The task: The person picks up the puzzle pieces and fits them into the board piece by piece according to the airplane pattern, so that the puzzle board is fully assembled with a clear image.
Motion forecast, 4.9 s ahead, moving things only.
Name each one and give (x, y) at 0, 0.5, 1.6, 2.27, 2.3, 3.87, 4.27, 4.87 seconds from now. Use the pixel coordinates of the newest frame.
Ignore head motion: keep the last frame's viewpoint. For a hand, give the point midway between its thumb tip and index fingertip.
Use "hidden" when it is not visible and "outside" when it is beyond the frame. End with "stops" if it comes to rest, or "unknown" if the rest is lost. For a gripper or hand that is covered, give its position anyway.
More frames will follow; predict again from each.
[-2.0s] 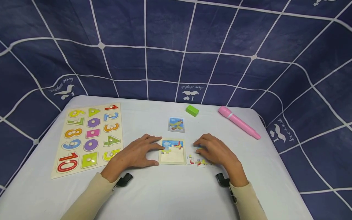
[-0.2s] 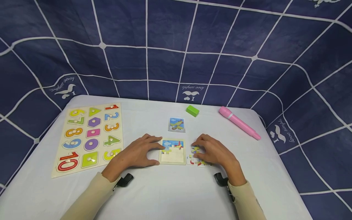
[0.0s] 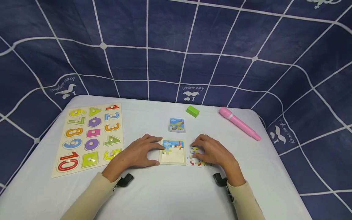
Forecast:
puzzle piece with yellow airplane body: (195, 150) (191, 150) (182, 151) (175, 151) stops
right hand: (191, 154) (187, 154) (178, 154) (171, 154) (171, 154) (168, 155) (168, 155) (174, 153)

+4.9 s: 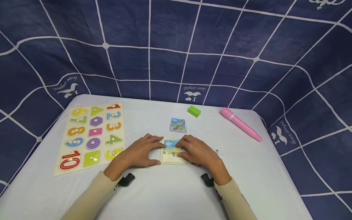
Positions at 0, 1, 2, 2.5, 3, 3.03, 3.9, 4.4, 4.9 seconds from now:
puzzle piece with blue sky and airplane tail: (217, 152) (217, 152) (217, 152) (217, 152) (215, 152) (215, 152) (212, 151) (209, 151) (205, 150)
right hand: (175, 153) (188, 150) (201, 151) (207, 153) (214, 154) (214, 154) (212, 154) (208, 153) (204, 152)

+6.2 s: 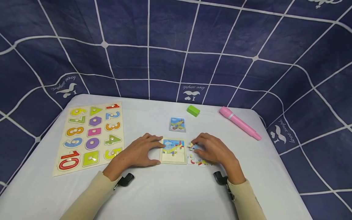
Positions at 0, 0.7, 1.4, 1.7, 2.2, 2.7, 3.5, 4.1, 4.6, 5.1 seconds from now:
puzzle piece with blue sky and airplane tail: (194, 147) (187, 147) (182, 150) stops
right hand: (192, 150) (186, 150) (180, 154) (179, 154) (179, 154) (180, 154) (186, 155) (189, 160) stops

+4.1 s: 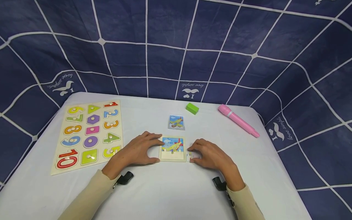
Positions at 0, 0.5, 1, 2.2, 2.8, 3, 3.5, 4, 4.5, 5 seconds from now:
white corner puzzle piece with red mark: (190, 157) (190, 157) (190, 158) (185, 154) (178, 154) (177, 154) (174, 154) (170, 154) (167, 155) (165, 156)
right hand: (188, 158) (187, 161) (188, 160) (181, 157) (175, 156) (174, 156) (170, 156) (166, 157) (164, 158) (162, 158)

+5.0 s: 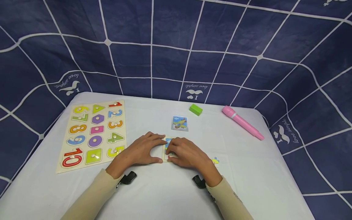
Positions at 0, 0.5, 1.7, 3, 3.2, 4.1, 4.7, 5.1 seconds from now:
puzzle piece with red and yellow airplane parts: hidden hidden hidden hidden (205, 160) (204, 161) (197, 158) (193, 157)
right hand: (165, 159) (166, 158) (182, 154) (197, 161) (199, 162) (202, 165) (196, 161) (191, 160)

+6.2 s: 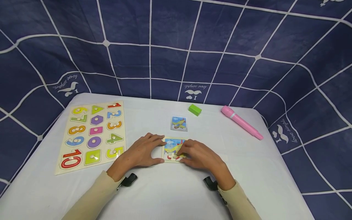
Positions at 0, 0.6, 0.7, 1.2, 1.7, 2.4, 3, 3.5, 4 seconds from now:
right hand: (177, 161) (173, 160) (173, 160) (172, 161) (180, 160) (191, 160) (202, 161) (209, 162) (212, 164)

